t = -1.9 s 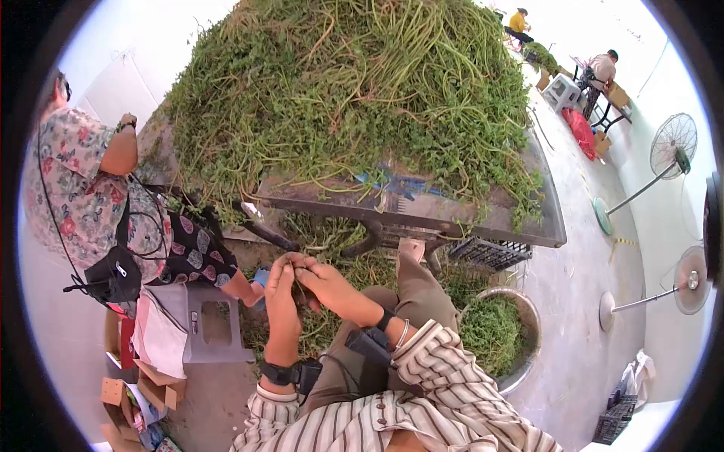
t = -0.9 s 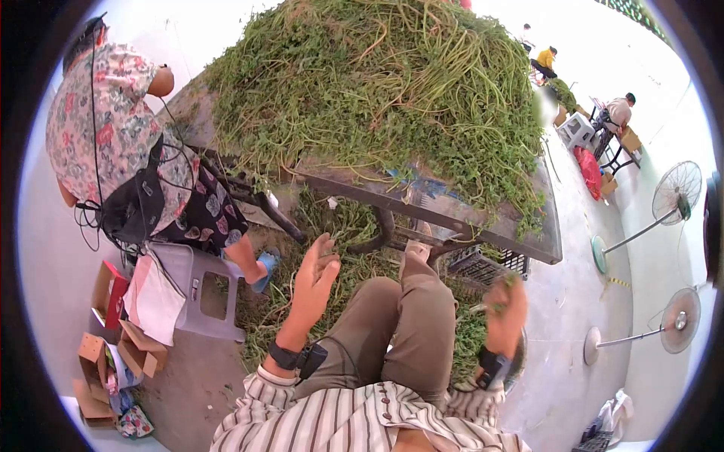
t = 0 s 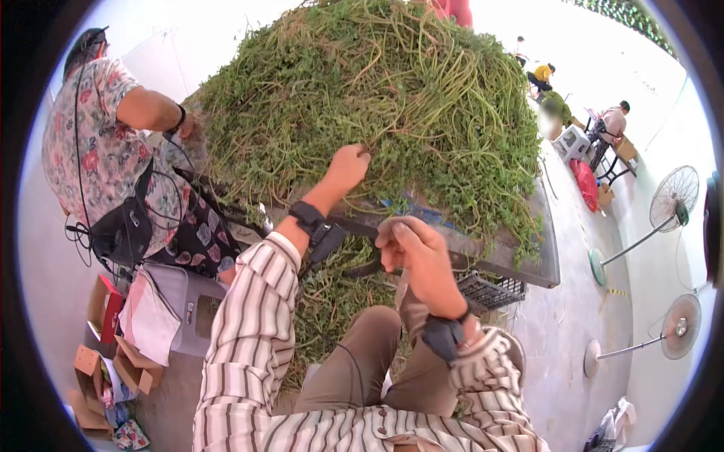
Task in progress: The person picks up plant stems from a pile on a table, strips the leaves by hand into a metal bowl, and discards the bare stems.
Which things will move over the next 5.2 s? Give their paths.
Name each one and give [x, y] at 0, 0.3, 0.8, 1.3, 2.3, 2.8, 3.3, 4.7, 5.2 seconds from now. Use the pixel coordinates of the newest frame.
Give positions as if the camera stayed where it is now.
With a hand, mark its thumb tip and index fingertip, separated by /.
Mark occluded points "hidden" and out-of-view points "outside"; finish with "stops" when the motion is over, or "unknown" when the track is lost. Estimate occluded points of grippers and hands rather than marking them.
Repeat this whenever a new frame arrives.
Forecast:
branching leafy green stem: hidden [369, 141] [342, 109] [319, 178] [334, 226] [337, 230] [302, 237] [306, 254] [370, 223]
left hand: [369, 155]/[368, 157] [375, 149]/[365, 150] [332, 126]/[337, 126] [307, 191]/[315, 190] [334, 245]/[337, 248] [323, 236]/[329, 242] [298, 230]/[306, 234] [313, 254]/[309, 249] [256, 256]/[258, 271]
right hand: [402, 230]/[387, 234] [390, 229]/[380, 232] [385, 230]/[376, 234] [355, 235]/[344, 242] [346, 228]/[334, 234] [359, 223]/[347, 220] [325, 241]/[315, 256] [312, 268]/[311, 261] [362, 230]/[353, 241]

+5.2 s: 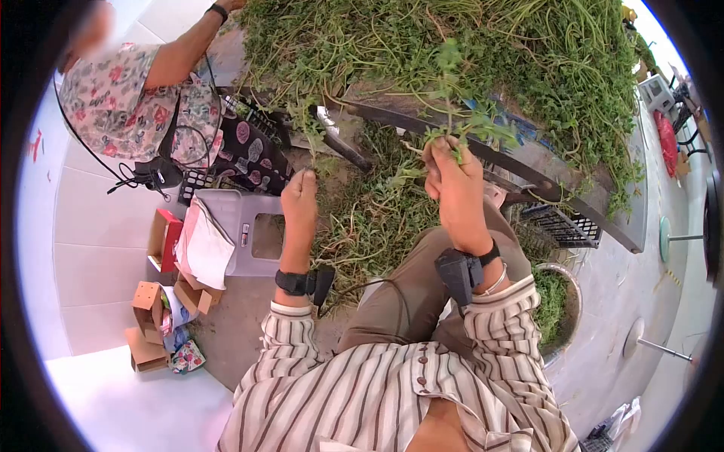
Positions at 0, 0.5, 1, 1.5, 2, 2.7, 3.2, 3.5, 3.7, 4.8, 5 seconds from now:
branching leafy green stem: [450, 133] [426, 140] [428, 139] [390, 159] [381, 174] [387, 168] [391, 177] [479, 126] [438, 140] [396, 159] [397, 155]
left hand: [308, 171]/[311, 187] [321, 203]/[320, 215] [328, 217]/[326, 217] [343, 209]/[340, 205] [361, 207]/[359, 200] [365, 206]/[364, 201] [346, 224]/[347, 225] [301, 250]/[300, 246] [318, 237]/[311, 220] [379, 180]/[387, 194] [383, 188]/[387, 205]
right hand: [440, 141]/[427, 155] [417, 149]/[402, 162] [419, 149]/[404, 162] [395, 170]/[387, 170] [377, 187]/[376, 188] [381, 188]/[377, 190] [387, 179]/[380, 192] [466, 132]/[451, 147] [432, 145]/[417, 160] [390, 181]/[378, 174] [389, 173]/[382, 181]

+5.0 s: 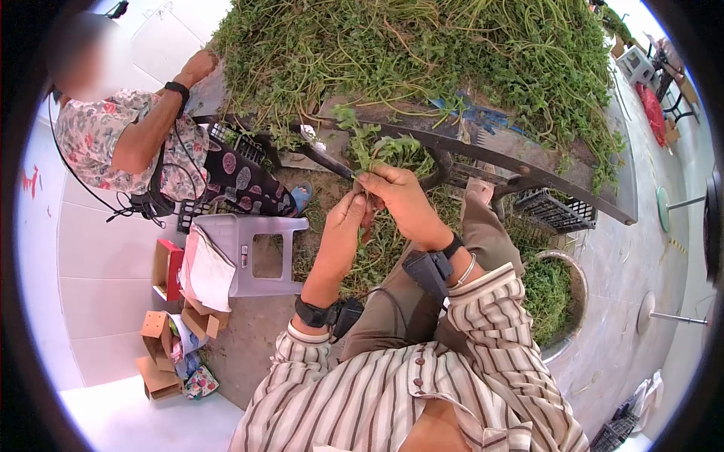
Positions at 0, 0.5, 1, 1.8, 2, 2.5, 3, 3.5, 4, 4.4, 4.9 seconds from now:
branching leafy green stem: [369, 162] [420, 118] [361, 196] [361, 185] [367, 187] [371, 182] [417, 150] [389, 171] [377, 176] [382, 173] [415, 144]
left hand: [359, 195]/[365, 210] [324, 261]/[327, 270] [347, 218]/[360, 188] [360, 204]/[369, 201] [362, 193]/[367, 193] [359, 199]/[356, 206] [314, 264]/[318, 267] [383, 204]/[369, 184] [377, 191]/[367, 174] [376, 195]/[370, 193] [331, 246]/[327, 248]
right hand: [363, 179]/[358, 188] [409, 134]/[401, 145] [358, 200]/[363, 191] [362, 181]/[352, 177] [367, 179]/[361, 178] [374, 171]/[374, 184] [439, 120]/[429, 125] [395, 149]/[394, 158] [382, 157]/[381, 169] [389, 153]/[385, 166] [435, 121]/[424, 133]

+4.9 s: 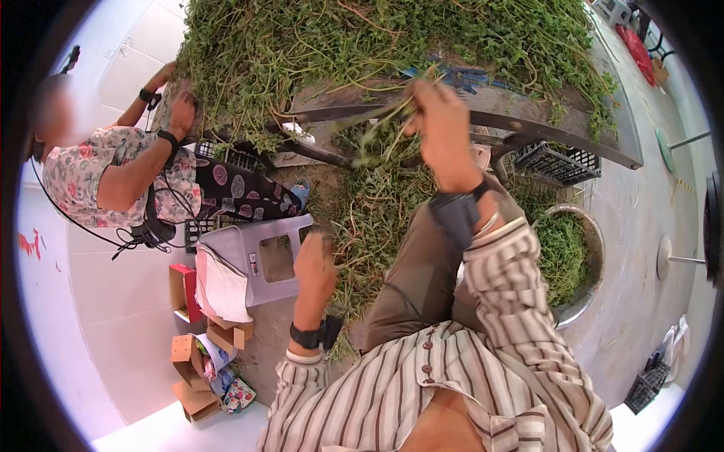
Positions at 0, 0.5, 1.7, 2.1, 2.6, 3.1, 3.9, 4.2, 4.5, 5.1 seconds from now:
branching leafy green stem: [390, 119] [362, 155] [369, 156] [413, 108] [586, 210] [596, 295] [590, 316] [589, 281] hidden hidden
left hand: [330, 239]/[326, 242] [346, 175]/[347, 166] [350, 215]/[348, 223] [315, 254]/[318, 266] [320, 256]/[319, 256] [328, 251]/[326, 252] [525, 232]/[531, 183] [278, 228]/[275, 204] [259, 260]/[255, 245] [294, 234]/[289, 213]
right hand: [406, 90]/[398, 105] [376, 123]/[369, 135] [388, 114]/[382, 126] [442, 78]/[431, 85] [610, 210]/[606, 203] [615, 296]/[609, 296] [604, 329]/[600, 329] [606, 280]/[599, 283] [630, 209]/[625, 205] [483, 171]/[455, 196]

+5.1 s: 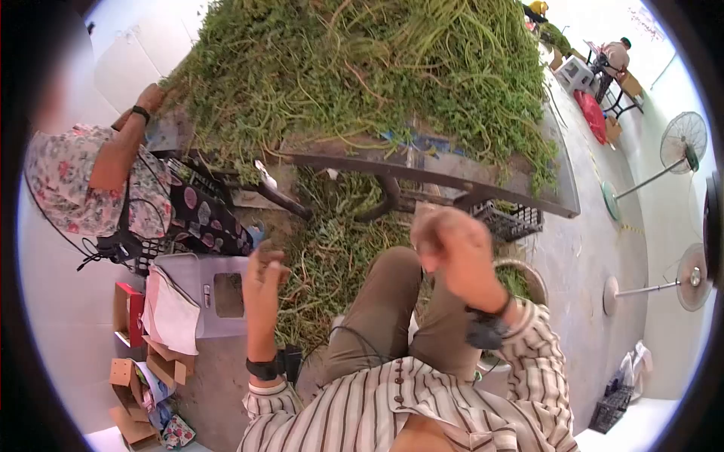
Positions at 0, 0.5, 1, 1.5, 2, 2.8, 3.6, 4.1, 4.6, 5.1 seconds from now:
thin wilted sprig: hidden hidden hidden [337, 68] [320, 167] [342, 161] [289, 187] hidden hidden hidden
bushy plant with long tan root: hidden hidden hidden hidden [370, 95] [370, 95] [370, 95] [370, 95] [370, 95] [355, 63]
left hand: [271, 262]/[267, 243] [286, 190]/[284, 171] [342, 90]/[345, 83] [331, 92]/[342, 92] [319, 191]/[329, 197] [341, 153]/[335, 139] [290, 219]/[279, 204] [301, 259]/[287, 240] [370, 115]/[361, 100] [345, 56]/[343, 60]
right hand: [448, 214]/[425, 233] [375, 162]/[358, 177] [385, 159]/[369, 171] [389, 156]/[375, 166] [371, 158]/[357, 170] [348, 179]/[342, 181] [350, 173]/[345, 167] [351, 174]/[345, 174] [361, 169]/[355, 167] [371, 162]/[363, 161]

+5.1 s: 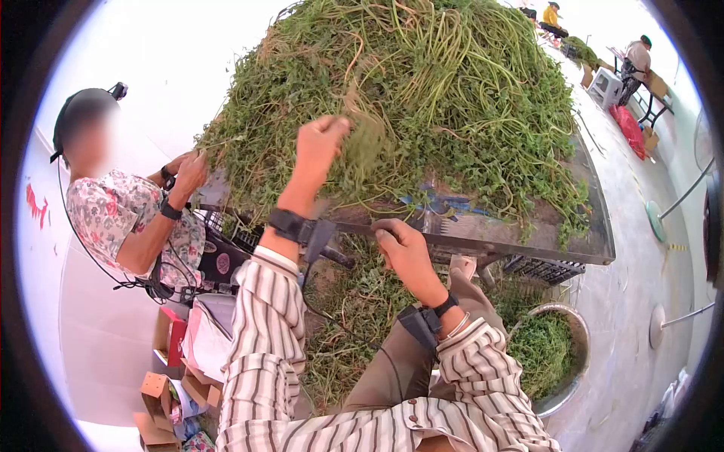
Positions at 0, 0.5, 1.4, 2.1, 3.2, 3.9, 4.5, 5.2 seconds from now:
bushy plant with long tan root: [360, 130] [333, 114] [304, 96] [356, 193] [389, 215] [364, 222] [363, 224] [356, 227]
left hand: [347, 123]/[349, 126] [321, 107]/[326, 106] [285, 89]/[295, 92] [341, 188]/[343, 176] [270, 292]/[269, 285] [341, 241]/[340, 235] [325, 232]/[324, 231] [342, 239]/[334, 235]
right hand: [381, 234]/[375, 231] [378, 235]/[372, 232] [378, 223]/[370, 223] [363, 228]/[368, 197] [407, 204]/[401, 200] [377, 219]/[372, 213] [374, 223]/[368, 219] [359, 236]/[355, 220]

